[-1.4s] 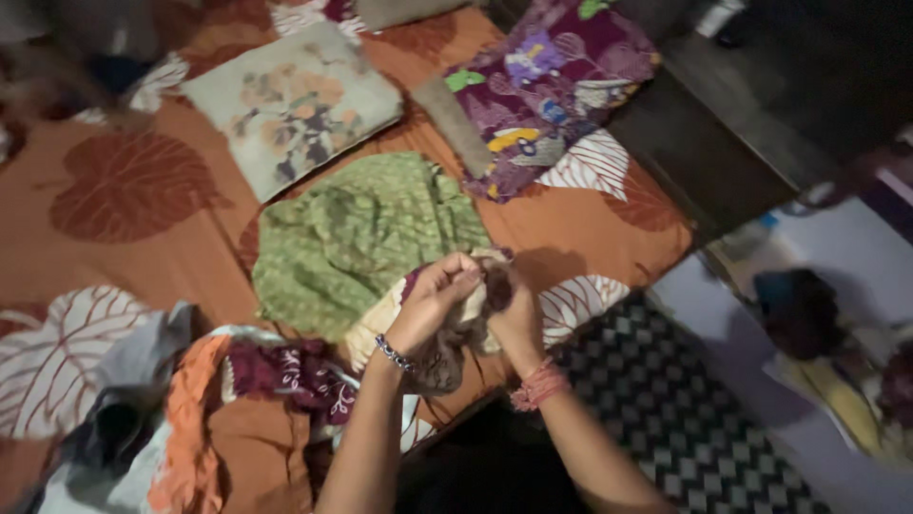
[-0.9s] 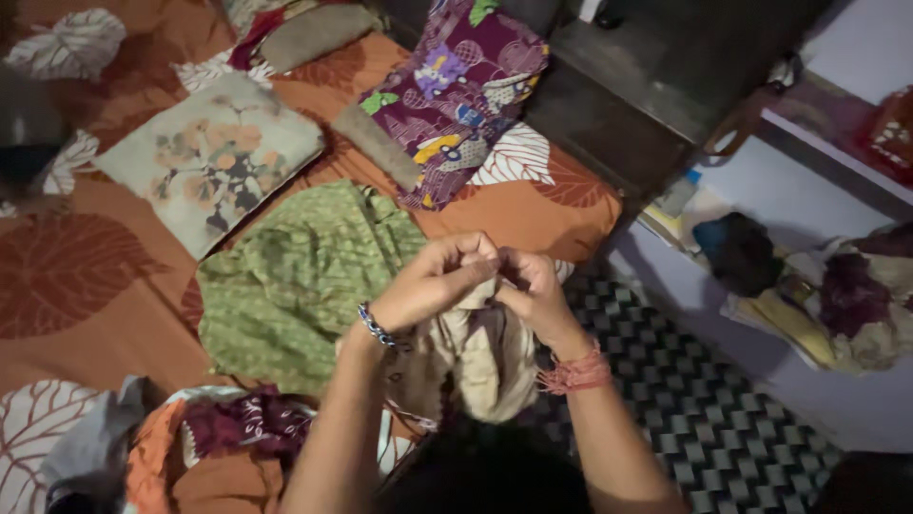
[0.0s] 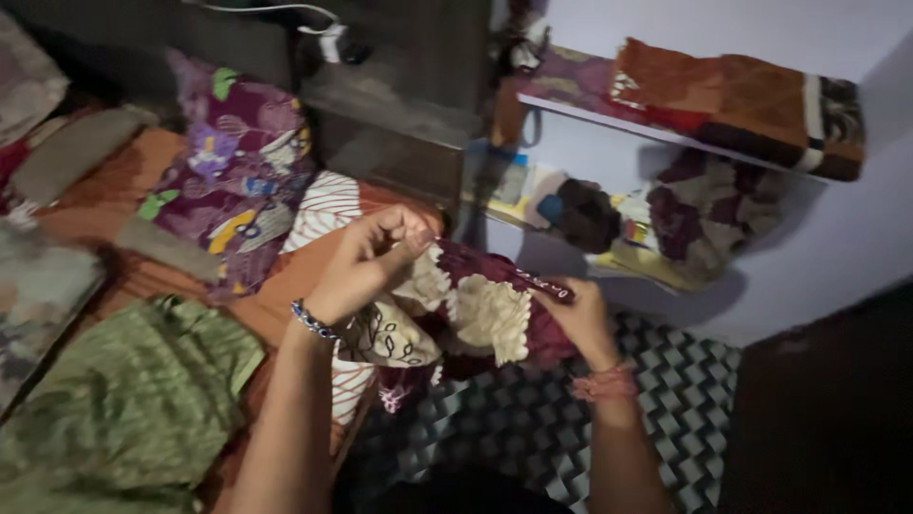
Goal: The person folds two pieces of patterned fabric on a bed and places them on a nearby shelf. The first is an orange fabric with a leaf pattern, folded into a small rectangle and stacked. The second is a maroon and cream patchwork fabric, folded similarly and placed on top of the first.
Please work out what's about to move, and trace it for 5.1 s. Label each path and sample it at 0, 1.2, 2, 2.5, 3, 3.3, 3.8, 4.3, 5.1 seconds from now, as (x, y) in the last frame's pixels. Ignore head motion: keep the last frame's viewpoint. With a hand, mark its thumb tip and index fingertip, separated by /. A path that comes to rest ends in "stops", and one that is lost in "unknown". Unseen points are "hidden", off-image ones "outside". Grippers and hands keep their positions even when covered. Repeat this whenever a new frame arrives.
maroon and cream patchwork fabric: (464, 314) (624, 197) (568, 206) (540, 337) (520, 286) (525, 257) (542, 226) (591, 244) (624, 272)
left hand: (426, 235)/(420, 248) (482, 214)/(482, 214) (482, 147)/(490, 116) (477, 270)/(478, 268) (506, 242)/(521, 227) (522, 220)/(528, 195) (519, 268)/(504, 265) (491, 297)/(489, 297) (487, 274)/(496, 276)
right hand: (535, 292)/(539, 283) (672, 314)/(680, 304) (718, 225)/(740, 186) (620, 346)/(613, 348) (561, 290)/(563, 259) (538, 241)/(540, 237) (560, 168)/(560, 166) (745, 146)/(756, 133) (790, 142)/(783, 131)

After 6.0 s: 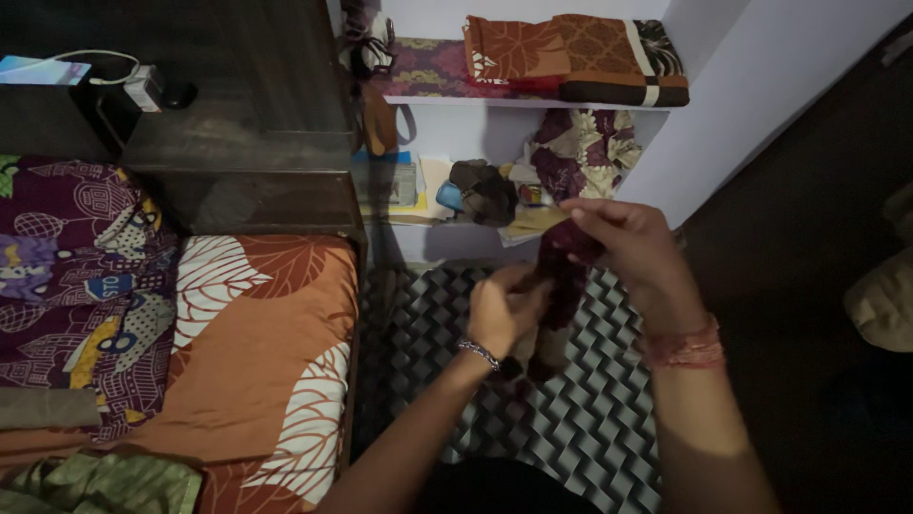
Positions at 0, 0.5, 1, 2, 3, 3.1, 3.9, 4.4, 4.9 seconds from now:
maroon and cream patchwork fabric: (558, 297) (527, 276) (535, 281) (559, 288) (464, 343) (460, 353) (143, 468) (2, 503) outside
left hand: (544, 285)/(537, 270) (477, 308)/(475, 300) (431, 279)/(425, 298) (359, 291)/(364, 290) (330, 387)/(296, 362) (299, 390)/(278, 378) outside outside outside
right hand: (575, 212)/(563, 207) (573, 215)/(553, 210) (658, 182)/(643, 173) (775, 203)/(758, 189) (634, 271)/(629, 258) (630, 253)/(628, 234) (343, 221)/(330, 208) (141, 253)/(132, 236) (154, 241)/(135, 219)

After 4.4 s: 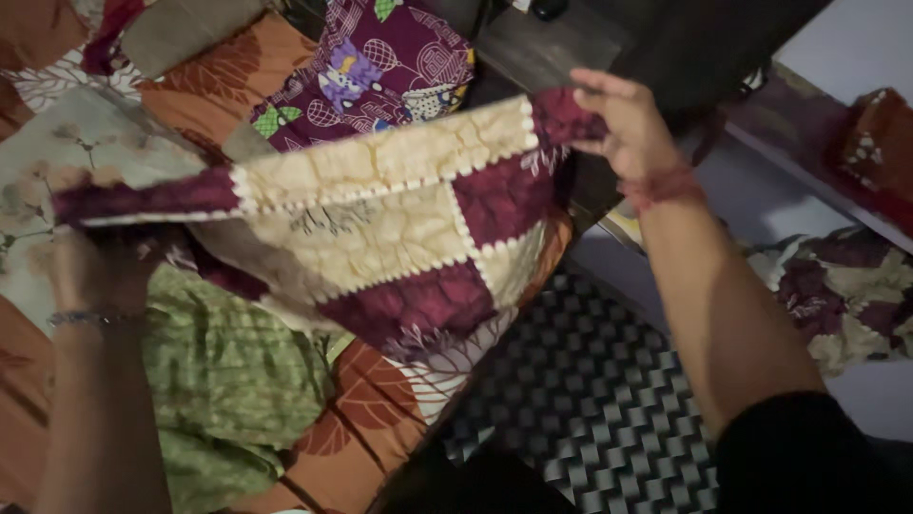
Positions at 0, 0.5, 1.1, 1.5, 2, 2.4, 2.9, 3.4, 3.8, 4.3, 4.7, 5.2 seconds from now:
maroon and cream patchwork fabric: (385, 228) (351, 146) (406, 264) (399, 274) (392, 255) (393, 245) (405, 247) (388, 235) (379, 242) (371, 260) (385, 276) (408, 287)
left hand: (69, 192)/(97, 193) (44, 232)/(67, 205) (259, 419)/(267, 404) (285, 362)/(285, 350) (260, 235)/(262, 239) (263, 196)/(253, 205) (291, 198)/(272, 203) (247, 183)/(242, 181) (329, 231)/(322, 226) (404, 243)/(398, 232) (418, 253)/(414, 236) (412, 248)/(425, 235)
right hand: (583, 93)/(575, 72) (600, 88)/(592, 58) (584, 284)/(579, 266) (575, 307)/(574, 294) (507, 217)/(510, 209) (522, 151)/(528, 149) (514, 148)/(518, 153) (514, 126)/(513, 128) (453, 183)/(454, 187) (412, 231)/(410, 225) (430, 251)/(429, 249) (440, 273)/(440, 267)

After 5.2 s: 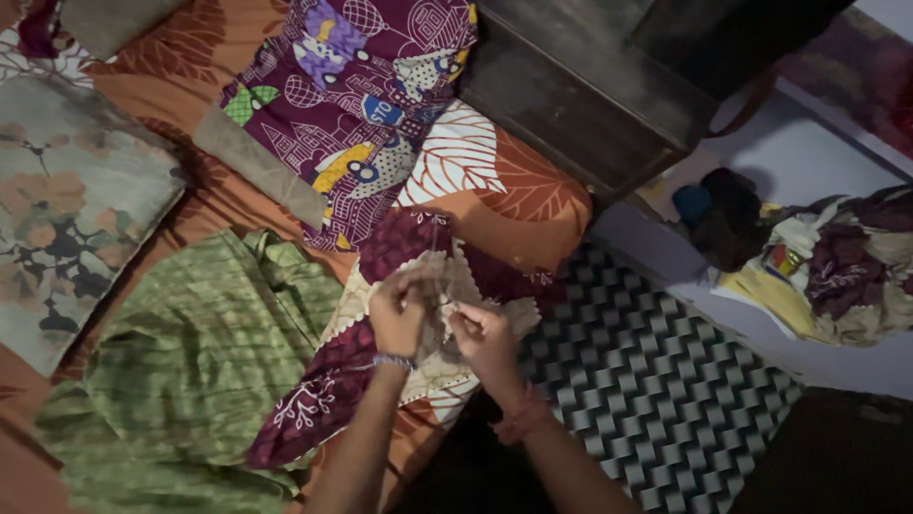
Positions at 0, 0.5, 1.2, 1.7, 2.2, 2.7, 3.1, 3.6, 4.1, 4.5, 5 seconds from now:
maroon and cream patchwork fabric: (414, 336) (427, 342) (465, 241) (439, 200) (393, 283) (393, 118) (392, 212) (419, 321) (369, 128) (424, 314) (378, 122)
left hand: (417, 291)/(431, 275) (417, 292)/(431, 282) (355, 224)/(361, 206) (195, 135)/(202, 100) (244, 247)/(254, 229) (253, 217)/(261, 193) (225, 178)/(229, 155) (354, 381)/(347, 362) (167, 219)/(152, 182) (378, 376)/(373, 361) (312, 280)/(314, 270)
right hand: (449, 316)/(448, 306) (480, 327)/(469, 314) (570, 114)/(557, 113) (633, 26)/(613, 6) (549, 212)/(520, 217) (535, 139)/(528, 134) (576, 131)/(547, 124) (533, 315)/(519, 315) (691, 102)/(688, 74) (524, 358)/(521, 353) (527, 242)/(526, 236)

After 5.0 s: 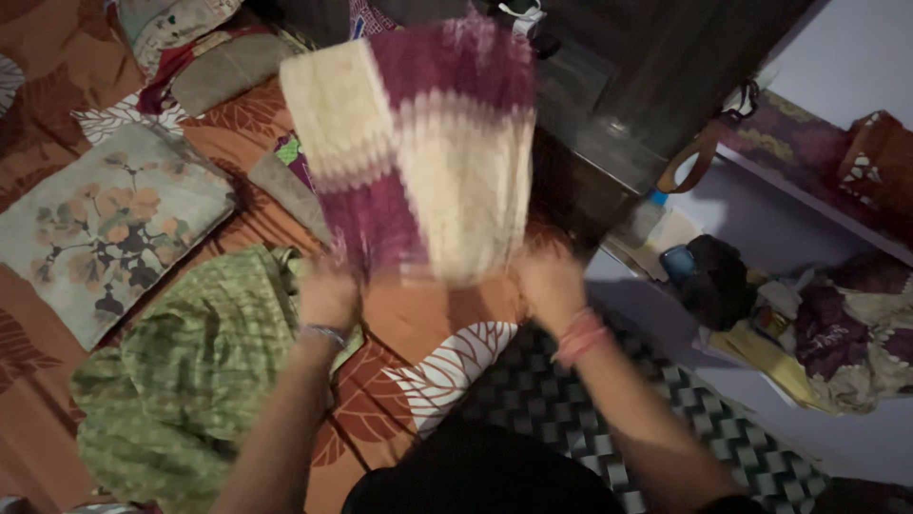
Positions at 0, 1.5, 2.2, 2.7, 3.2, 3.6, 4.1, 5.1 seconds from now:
maroon and cream patchwork fabric: (414, 157) (444, 231) (441, 357) (464, 160) (444, 177) (434, 276) (424, 298) (428, 271)
left hand: (345, 279)/(348, 272) (315, 228)/(317, 209) (367, 392)/(368, 387) (331, 120)/(334, 96) (336, 194)/(341, 174) (315, 304)/(319, 296) (299, 378)/(298, 370) (408, 318)/(387, 301)
right hand: (527, 266)/(527, 261) (562, 210)/(562, 189) (540, 389)/(542, 393) (616, 126)/(609, 114) (586, 214)/(584, 210) (488, 362)/(492, 357) (440, 426)/(447, 424) (505, 223)/(516, 203)

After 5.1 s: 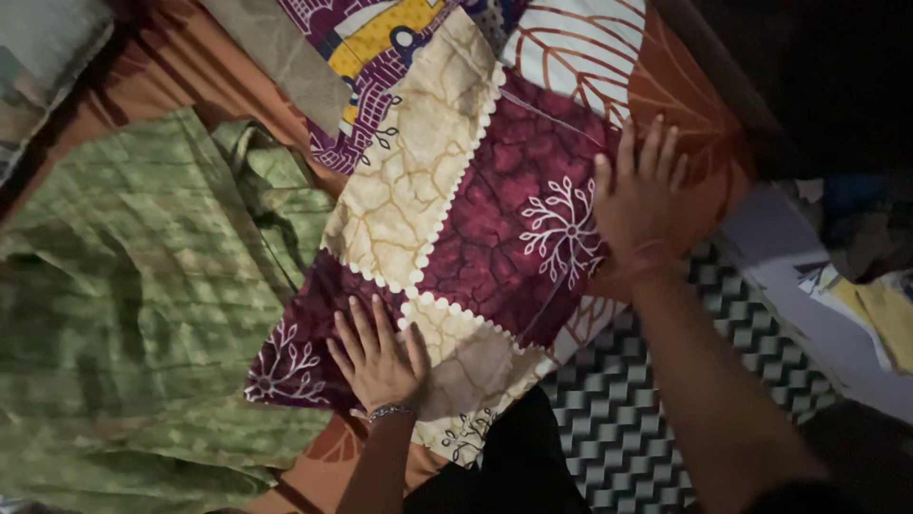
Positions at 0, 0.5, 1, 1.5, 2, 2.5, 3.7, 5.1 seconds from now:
maroon and cream patchwork fabric: (442, 250) (437, 241) (437, 230) (433, 226) (453, 216) (445, 227) (456, 274) (469, 388)
left hand: (409, 330)/(371, 297) (366, 268)/(334, 236) (362, 268)/(334, 232) (362, 270)/(336, 233) (363, 265)/(336, 228) (361, 268)/(335, 232) (292, 386)/(277, 367) (284, 486)/(266, 462)
right hand: (589, 164)/(618, 121) (472, 211)/(468, 169) (537, 113)/(553, 68) (471, 31)/outside (374, 261)/(347, 229) (454, 193)/(468, 166) (437, 493)/(439, 439) outside

